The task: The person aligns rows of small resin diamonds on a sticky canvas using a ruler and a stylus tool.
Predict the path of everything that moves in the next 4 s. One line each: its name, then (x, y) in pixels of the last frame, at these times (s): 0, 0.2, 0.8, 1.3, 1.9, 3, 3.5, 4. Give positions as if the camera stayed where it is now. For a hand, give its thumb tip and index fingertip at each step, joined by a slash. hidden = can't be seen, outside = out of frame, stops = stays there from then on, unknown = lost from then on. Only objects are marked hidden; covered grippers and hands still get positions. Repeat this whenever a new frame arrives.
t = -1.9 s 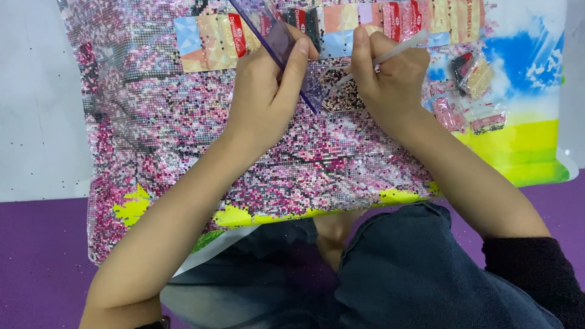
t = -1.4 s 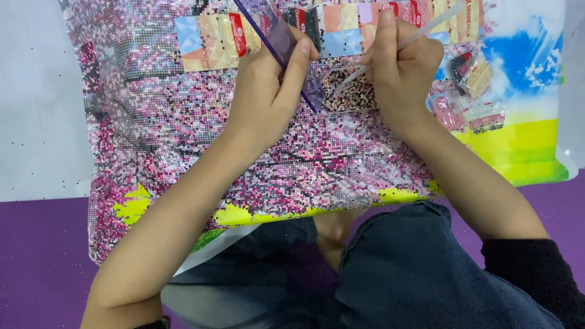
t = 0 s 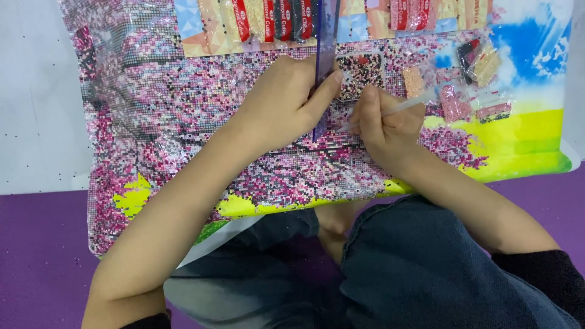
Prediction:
white stylus pen: (391, 110) (382, 124) (409, 117) (400, 123) (374, 153) (396, 129) (393, 134) (392, 138)
right hand: (367, 91)/(354, 120) (357, 104)/(356, 127) (379, 97)/(377, 127) (368, 100)/(360, 126) (348, 121)/(361, 143) (367, 105)/(358, 125) (366, 106)/(363, 133) (364, 110)/(365, 135)

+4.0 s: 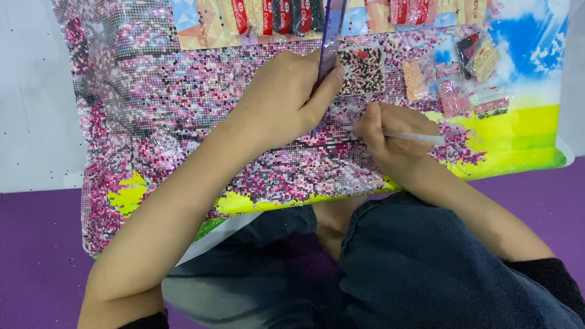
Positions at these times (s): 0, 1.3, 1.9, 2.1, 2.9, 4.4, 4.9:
white stylus pen: (395, 134) (403, 137) (399, 140) (398, 145) (382, 163) (404, 140) (390, 150)
right hand: (366, 105)/(366, 131) (377, 107)/(367, 130) (373, 112)/(362, 130) (372, 115)/(363, 134) (358, 130)/(364, 147) (380, 108)/(367, 129) (362, 119)/(365, 137)

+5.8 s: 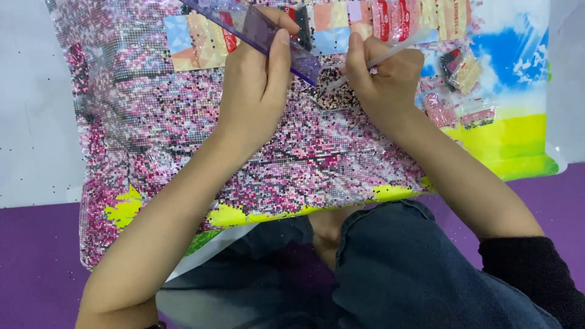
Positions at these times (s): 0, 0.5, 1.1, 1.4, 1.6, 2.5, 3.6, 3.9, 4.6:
translucent purple ruler: (253, 27) (252, 31) (256, 33) (257, 35) (257, 36) (261, 39) (295, 64) (305, 71) (302, 72)
white stylus pen: (377, 60) (377, 58) (373, 61) (372, 63) (376, 62) (375, 62) (397, 108) (385, 114) (362, 157)
left hand: (281, 37)/(297, 29) (280, 41)/(298, 34) (282, 43)/(301, 38) (283, 43)/(302, 41) (282, 43)/(301, 41) (284, 47)/(302, 46) (309, 86)/(322, 90) (314, 93)/(324, 102) (311, 92)/(321, 101)
right hand: (353, 39)/(354, 73) (348, 41)/(350, 75) (342, 44)/(349, 80) (343, 46)/(349, 79) (347, 44)/(348, 78) (346, 44)/(349, 78) (368, 94)/(362, 124) (351, 102)/(350, 131) (337, 126)/(348, 149)

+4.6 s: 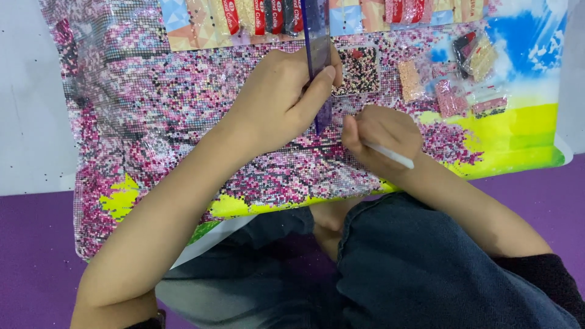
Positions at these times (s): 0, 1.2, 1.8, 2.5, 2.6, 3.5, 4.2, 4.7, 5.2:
translucent purple ruler: (318, 51) (319, 49) (318, 49) (318, 48) (317, 48) (310, 28) (299, 21) (302, 21) (415, 63)
white stylus pen: (375, 147) (383, 139) (387, 136) (391, 140) (395, 139) (415, 115) (367, 77) (380, 69) (443, 77)
left hand: (328, 75)/(337, 85) (329, 75)/(335, 83) (330, 74)/(336, 82) (329, 75)/(335, 84) (328, 75)/(335, 83) (323, 57)/(335, 65) (316, 44)/(331, 52) (319, 42)/(333, 50) (374, 143)/(367, 105)
right hand: (348, 113)/(360, 138) (357, 108)/(371, 138) (359, 107)/(370, 139) (361, 109)/(367, 139) (363, 110)/(368, 140) (375, 109)/(385, 82) (322, 132)/(367, 36) (325, 125)/(386, 25) (405, 72)/(390, 59)

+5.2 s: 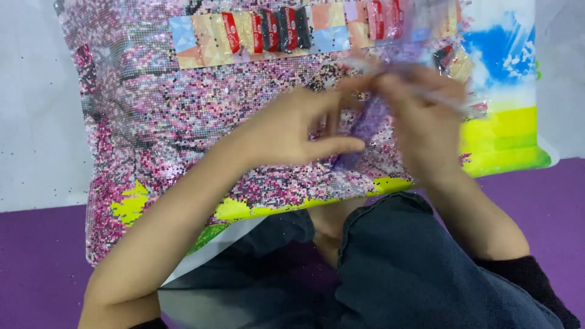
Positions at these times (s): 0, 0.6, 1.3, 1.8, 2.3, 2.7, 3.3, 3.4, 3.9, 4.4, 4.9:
translucent purple ruler: (391, 78) (534, 106) (524, 110) (526, 111) (463, 83) (279, 36) (271, 25) (270, 26) stops
white stylus pen: (416, 90) (573, 36) (561, 44) (565, 44) (501, 83) (409, 80) (359, 118) stops
left hand: (359, 149)/(353, 116) (334, 142)/(316, 23) (336, 130)/(318, 26) (323, 135)/(323, 23) (354, 154)/(351, 118) (288, 45)/(296, 50) (280, 35)/(278, 19) (279, 35)/(279, 22) (283, 36)/(282, 26) (282, 37)/(282, 29) (282, 39)/(282, 35)
right hand: (383, 85)/(370, 75) outside/(573, 45) outside/(556, 59) outside/(562, 56) (480, 63)/(464, 57) (417, 61)/(358, 98) (325, 105)/(321, 132) (326, 105)/(321, 131) (326, 103)/(319, 130) (326, 103)/(323, 132) (325, 104)/(325, 134)

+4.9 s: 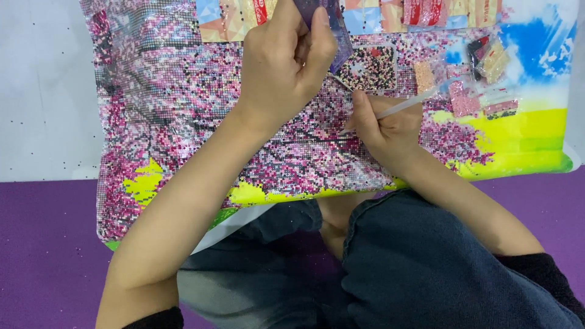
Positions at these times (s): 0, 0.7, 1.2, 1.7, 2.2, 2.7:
white stylus pen: (388, 111) (389, 113) (389, 114) (393, 110) (401, 108) (389, 115)
right hand: (356, 95)/(351, 127) (356, 97)/(346, 125) (354, 99)/(346, 125) (361, 94)/(348, 125) (369, 91)/(354, 122) (357, 95)/(351, 122)

